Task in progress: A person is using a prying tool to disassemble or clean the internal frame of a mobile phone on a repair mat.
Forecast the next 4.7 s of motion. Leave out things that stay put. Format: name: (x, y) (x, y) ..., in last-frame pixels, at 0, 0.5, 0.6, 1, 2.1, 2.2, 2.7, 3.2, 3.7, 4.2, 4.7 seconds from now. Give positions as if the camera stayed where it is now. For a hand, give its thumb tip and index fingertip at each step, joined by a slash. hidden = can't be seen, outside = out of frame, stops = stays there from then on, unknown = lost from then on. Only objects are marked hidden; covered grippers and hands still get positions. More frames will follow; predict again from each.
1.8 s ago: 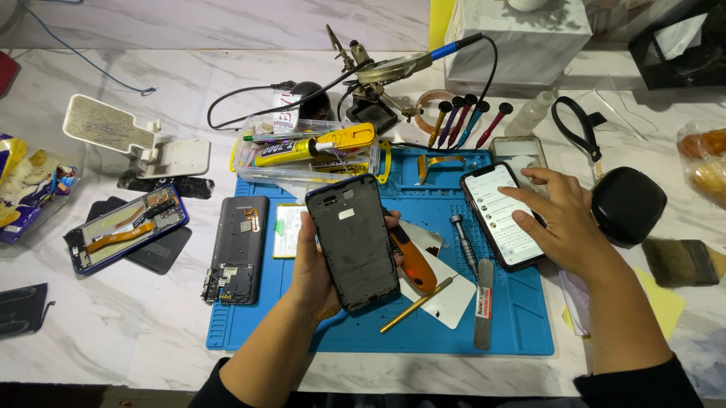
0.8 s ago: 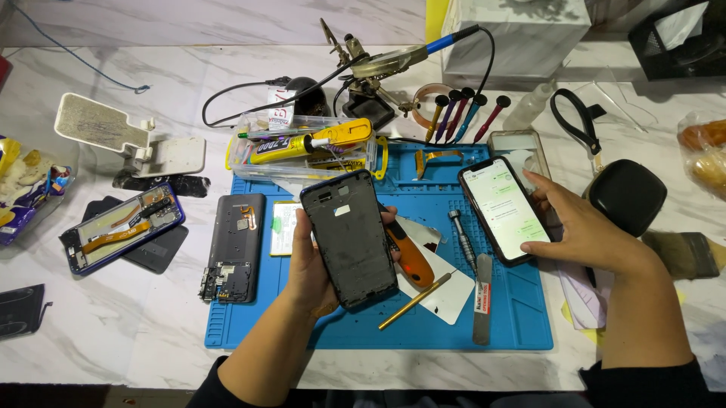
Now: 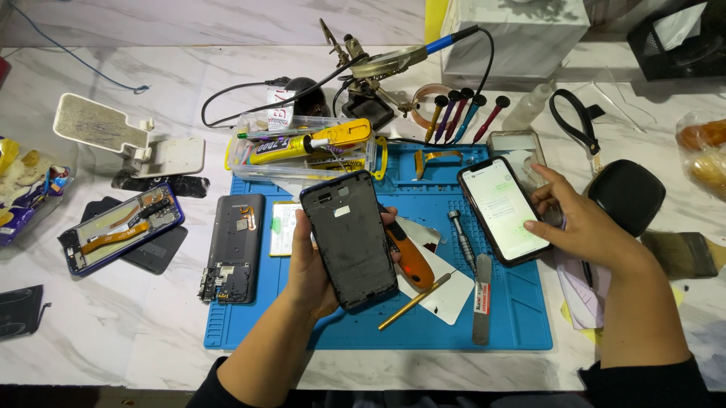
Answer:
black phone frame: (349, 240) (349, 240) (350, 240) (349, 241) (349, 241) (349, 241) (348, 240) (350, 240) (350, 244) (353, 247) (372, 250)
orange and black rotary tool: (406, 253) (406, 253) (407, 253) (407, 253) (407, 253) (407, 253) (406, 253) (407, 253) (406, 256) (409, 263) (426, 266)
smartphone with lit screen in red case: (505, 211) (505, 211) (505, 211) (505, 211) (505, 211) (505, 211) (505, 211) (505, 211) (496, 204) (536, 190) (513, 200)
left hand: (300, 211)/(380, 202) (300, 212)/(383, 207) (299, 211)/(382, 206) (300, 212)/(380, 203) (301, 211)/(381, 203) (301, 212)/(380, 203) (299, 213)/(382, 205) (300, 212)/(382, 204) (298, 210)/(390, 212) (303, 214)/(388, 214) (318, 215)/(403, 211)
right hand: (528, 228)/(532, 164) (532, 213)/(533, 160) (533, 218)/(534, 161) (535, 203)/(535, 157) (531, 204)/(541, 155) (531, 204)/(541, 154) (531, 250)/(546, 156) (521, 238)/(543, 154) (478, 241)/(508, 164) (515, 206)/(559, 152) (425, 301)/(433, 225)

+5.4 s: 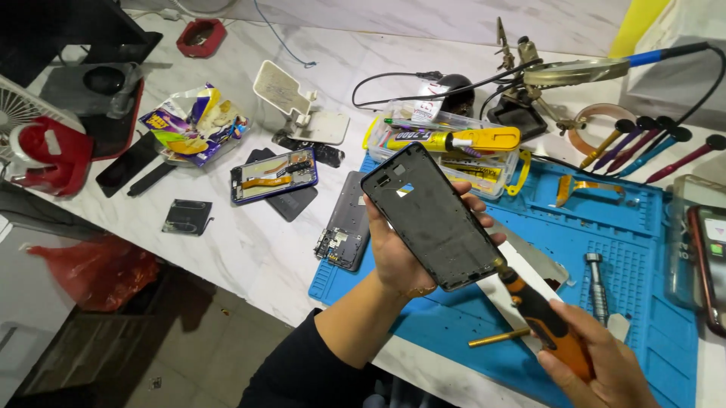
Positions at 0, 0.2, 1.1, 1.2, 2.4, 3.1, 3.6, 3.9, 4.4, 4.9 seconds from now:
black phone frame: (432, 216) (425, 214) (414, 208) (415, 209) (409, 209) (409, 214) stops
orange and black rotary tool: (544, 322) (524, 332) (515, 332) stops
left hand: (364, 199)/(466, 185) (355, 199)/(454, 181) (343, 194)/(442, 174) (344, 193)/(442, 177) (339, 195)/(435, 177) (341, 198)/(441, 189) (341, 199)/(443, 192) stops
right hand: (544, 360)/(558, 298) (530, 363)/(523, 308) (527, 362)/(511, 311) stops

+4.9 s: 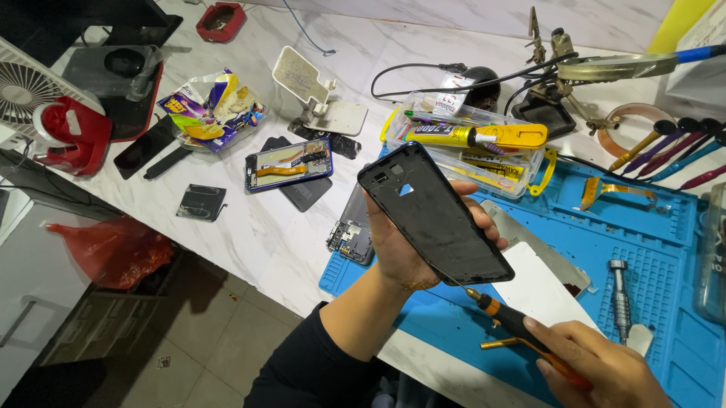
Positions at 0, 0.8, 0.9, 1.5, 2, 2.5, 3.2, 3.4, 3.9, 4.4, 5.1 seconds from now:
black phone frame: (436, 213) (417, 198) (416, 197) (433, 206) (429, 201) (415, 198) (430, 195) (431, 195) (412, 207) (443, 204) (518, 250)
orange and black rotary tool: (531, 339) (536, 336) (536, 336) (536, 334) (536, 335) (537, 333) (668, 333) (716, 327) (593, 274) (593, 279) (625, 287)
left hand: (364, 191)/(474, 188) (347, 183)/(448, 163) (347, 183)/(448, 164) (363, 189)/(468, 172) (360, 186)/(459, 167) (345, 197)/(450, 159) (361, 179)/(450, 156) (363, 179)/(454, 155) (347, 196)/(429, 168) (385, 188)/(462, 165) (455, 219)/(553, 219)
right hand: (544, 369)/(528, 313) (553, 365)/(533, 314) (552, 364)/(532, 314) (550, 364)/(532, 314) (553, 364)/(533, 313) (553, 362)/(533, 311) (622, 345)/(636, 311) (709, 327)/(689, 299) (577, 306)/(601, 264) (606, 318)/(613, 275) (635, 339)/(642, 290)

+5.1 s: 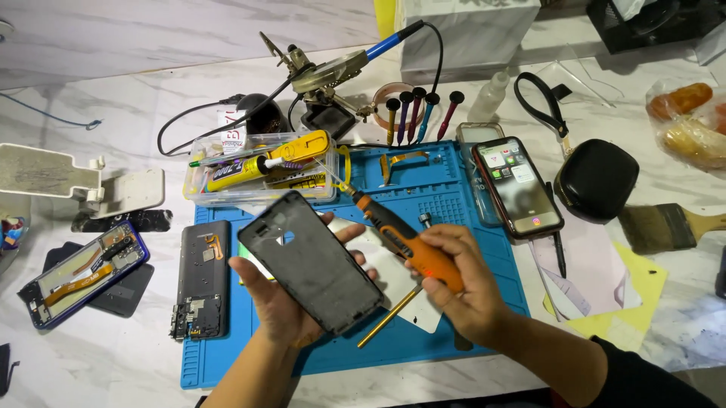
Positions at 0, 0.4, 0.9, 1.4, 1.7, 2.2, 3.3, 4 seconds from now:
black phone frame: (310, 263) (332, 279) (302, 273) (295, 273) (296, 268) (297, 268) (300, 265) (304, 264)
orange and black rotary tool: (408, 245) (395, 278) (367, 256) (363, 253) (362, 249) (364, 250) (366, 248) (370, 248)
left hand: (233, 268)/(331, 219) (271, 259)/(367, 238) (233, 259)/(329, 223) (224, 259)/(322, 223) (224, 256)/(322, 218) (228, 255)/(324, 223) (235, 251)/(324, 221) (240, 254)/(327, 225)
right hand: (429, 283)/(420, 241) (411, 328)/(393, 263) (533, 177)/(512, 164) (530, 184)/(504, 164) (515, 190)/(503, 171) (582, 187)/(546, 183) (579, 194)/(537, 191) (578, 199)/(536, 191)

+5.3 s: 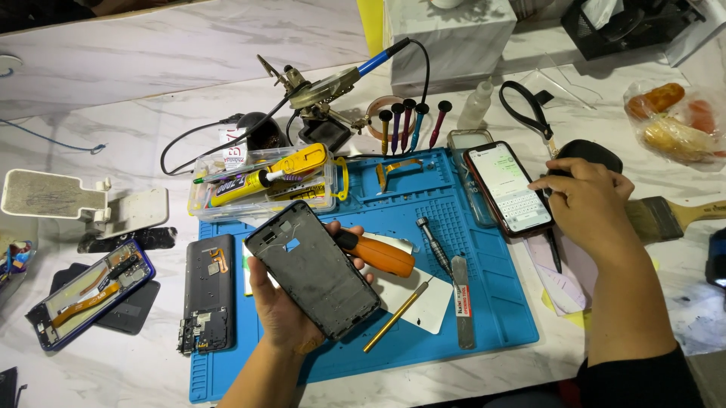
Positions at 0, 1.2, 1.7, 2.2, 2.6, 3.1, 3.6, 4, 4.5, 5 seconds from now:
black phone frame: (312, 270) (341, 292) (326, 283) (266, 276) (252, 278) stops
orange and black rotary tool: (373, 252) (406, 291) (434, 242) (409, 295) (401, 295) (401, 293) (401, 293) (401, 293) (405, 294) (407, 296)
left hand: (251, 259)/(334, 229) (289, 270)/(383, 256) (268, 267)/(349, 230) (206, 301)/(267, 230) (187, 304)/(250, 231) (185, 303)/(251, 231) (186, 296)/(251, 234) (184, 296)/(251, 234) stops
right hand: (561, 193)/(529, 190) (412, 321)/(408, 245) (434, 283)/(431, 222) (415, 322)/(399, 268) (410, 322)/(392, 268) (411, 320)/(393, 266) (410, 320)/(391, 266) (410, 321)/(390, 266) (413, 320)/(393, 267) (415, 323)/(395, 271)

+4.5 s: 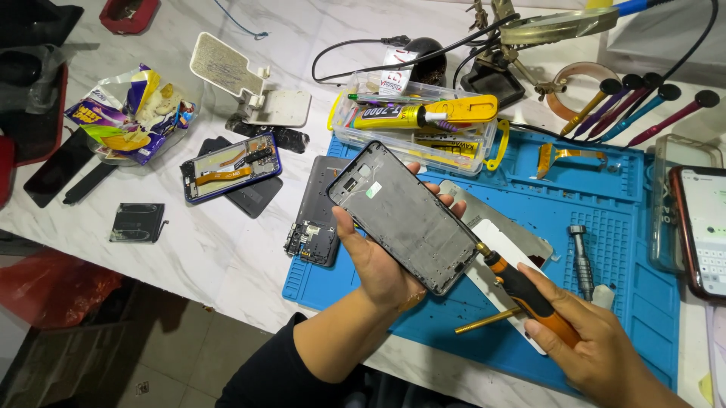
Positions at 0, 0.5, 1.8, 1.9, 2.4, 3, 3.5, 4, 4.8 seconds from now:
left hand: (332, 210)/(414, 170) (331, 211)/(413, 172) (330, 210)/(419, 177) (330, 211)/(421, 176) (334, 211)/(424, 179) stops

